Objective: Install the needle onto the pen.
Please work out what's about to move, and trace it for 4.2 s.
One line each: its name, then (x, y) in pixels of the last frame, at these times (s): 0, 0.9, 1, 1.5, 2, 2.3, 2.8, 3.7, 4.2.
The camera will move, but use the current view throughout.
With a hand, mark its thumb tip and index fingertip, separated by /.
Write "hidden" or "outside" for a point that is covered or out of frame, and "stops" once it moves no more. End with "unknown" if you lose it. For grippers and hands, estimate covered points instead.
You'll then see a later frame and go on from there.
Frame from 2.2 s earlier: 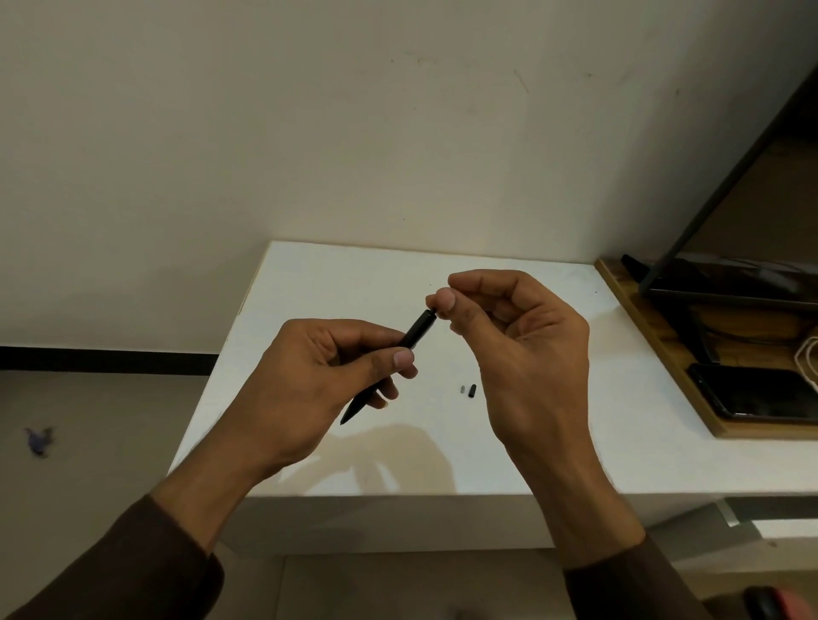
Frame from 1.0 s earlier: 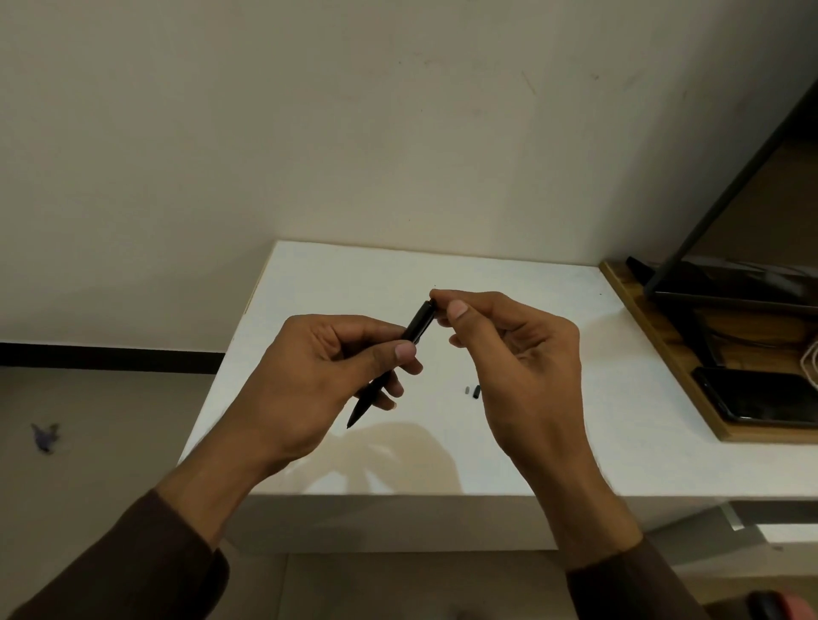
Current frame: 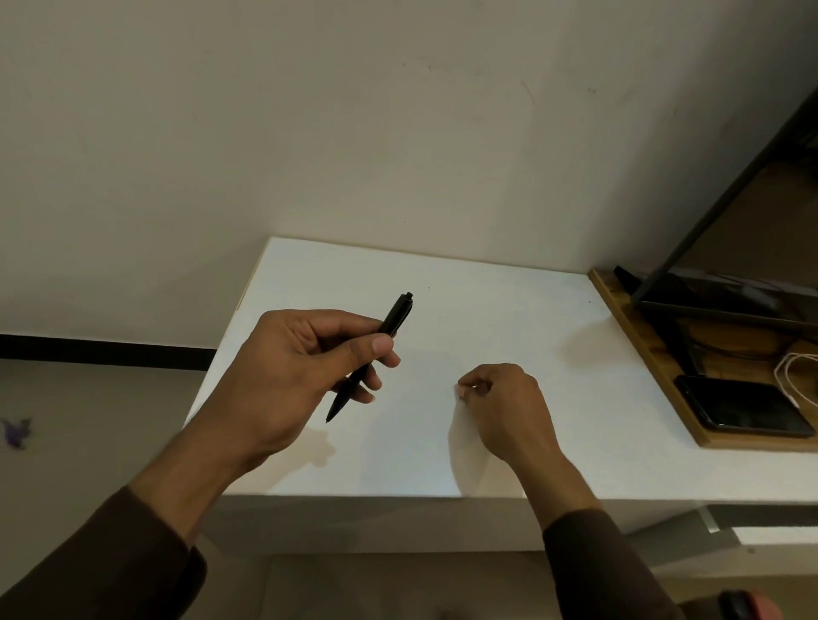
black mechanical pencil: (369, 358) (372, 363) (373, 367) (382, 368) (379, 371) (379, 372) (377, 374) stops
tiny white eraser plug: (458, 389) (445, 326) (441, 303) (442, 302) (438, 308) (438, 308) (434, 313) (437, 318) (438, 321)
left hand: (379, 343)/(393, 344) (381, 349)/(395, 353) (384, 351)/(398, 353) (395, 354)/(411, 355) (394, 357)/(408, 358) (396, 355)/(410, 359) (395, 358)/(410, 362) (398, 359)/(411, 378) (393, 361)/(405, 381)
right hand: (475, 388)/(457, 389) (452, 320)/(452, 322) (445, 301)/(462, 294) (438, 300)/(470, 293) (441, 301)/(472, 296) (440, 303)/(472, 296) (435, 306)/(463, 296) (440, 336)/(440, 305) (478, 329)/(470, 331)

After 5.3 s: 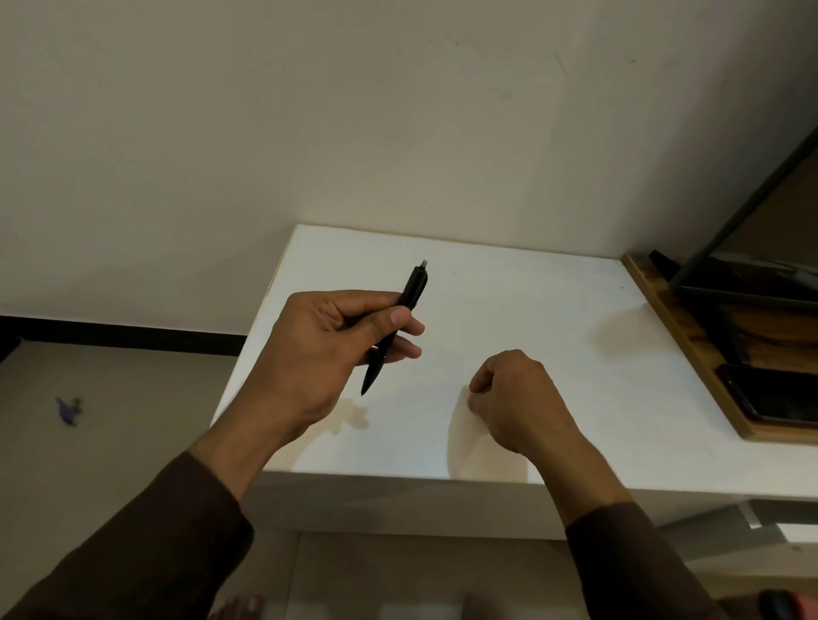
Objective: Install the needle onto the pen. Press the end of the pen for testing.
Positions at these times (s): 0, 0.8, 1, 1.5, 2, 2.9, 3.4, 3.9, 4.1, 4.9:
black mechanical pencil: (394, 329) (416, 348) (416, 349) (413, 350) (406, 354) (550, 293) (576, 279) (566, 288) (571, 288) (563, 293)
tiny white eraser plug: (424, 263) (463, 287) hidden hidden hidden hidden hidden hidden hidden hidden
small black end cap: hidden (470, 278) (467, 284) (466, 284) (457, 291) (631, 244) (672, 234) (658, 234) (666, 235) (652, 233)
left hand: (394, 316)/(408, 311) (425, 329)/(442, 330) (424, 332)/(441, 334) (423, 329)/(440, 340) (418, 328)/(433, 349) (393, 284)/(420, 313) (348, 270)/(420, 305) (355, 275)/(422, 310) stops
right hand: (477, 395)/(474, 389) (482, 285)/(480, 271) (480, 288)/(476, 274) (475, 300)/(467, 282) (459, 311)/(457, 287) (638, 235)/(585, 276) (663, 232)/(625, 268) (651, 232)/(616, 279) (658, 232)/(621, 280) (648, 230)/(613, 284)

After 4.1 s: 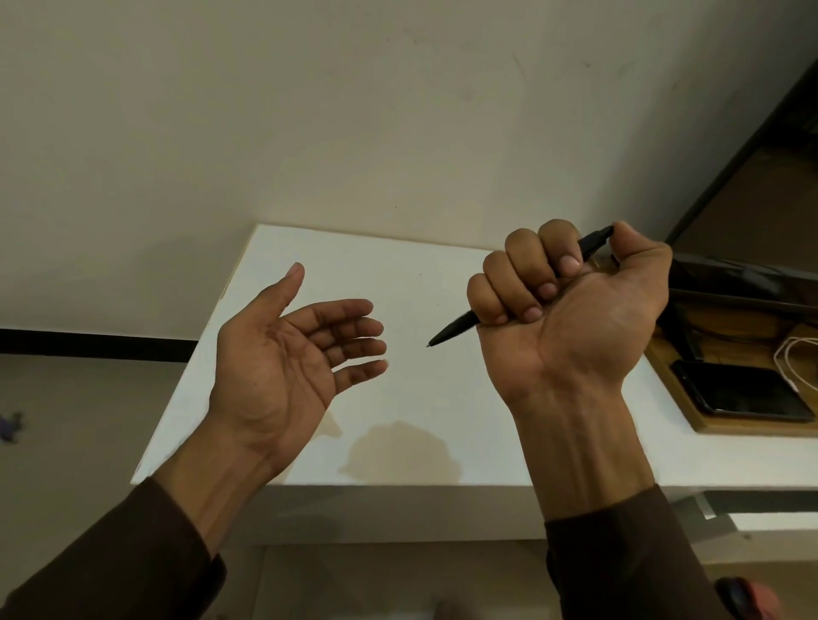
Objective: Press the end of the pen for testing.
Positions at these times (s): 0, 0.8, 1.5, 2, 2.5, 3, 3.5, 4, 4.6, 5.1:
left hand: (303, 274)/(374, 309) (303, 272)/(374, 308) (333, 294)/(385, 321) (362, 327)/(406, 346) (378, 351)/(420, 363) (381, 357)/(422, 372) (387, 370)/(427, 377) (386, 373)/(432, 387) stops

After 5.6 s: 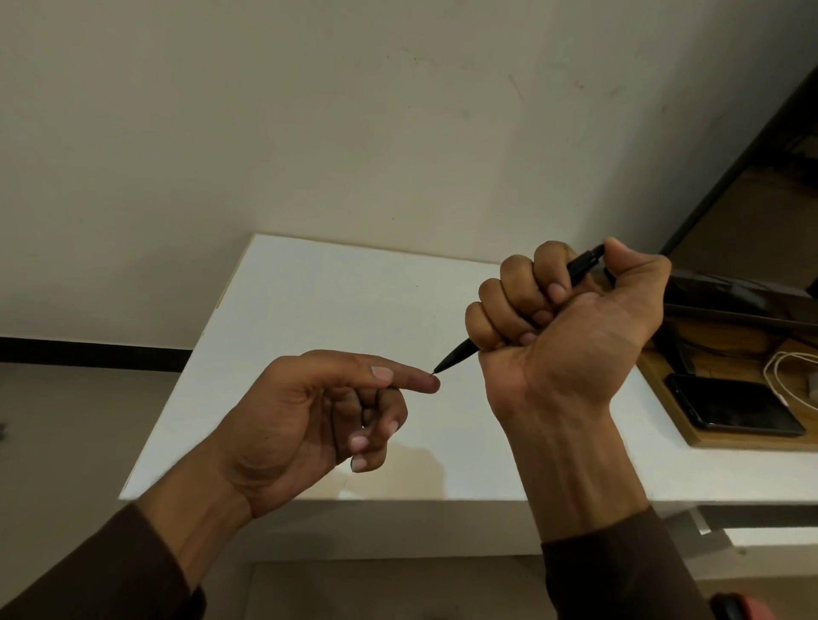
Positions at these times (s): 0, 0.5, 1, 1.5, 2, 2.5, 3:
black mechanical pencil: (519, 308) (513, 311) (488, 297) (443, 361) (415, 403) (415, 401) (396, 399)
small black end cap: (599, 251) (591, 253) (545, 229) (453, 300) (408, 353) (408, 351) (397, 348)
teal pencil lead case: hidden hidden hidden hidden (276, 398) (319, 392) (355, 387)
left hand: (387, 385)/(437, 399) (387, 394)/(436, 394) (382, 382)/(432, 387) (317, 343)/(332, 357) (278, 366)/(271, 395) (331, 384)/(312, 410) (367, 376)/(349, 404)
right hand: (599, 243)/(564, 303) (591, 247)/(555, 308) (521, 256)/(495, 257) (446, 316)/(447, 326) (404, 360)/(418, 389) (405, 377)/(421, 398) (390, 367)/(400, 391)

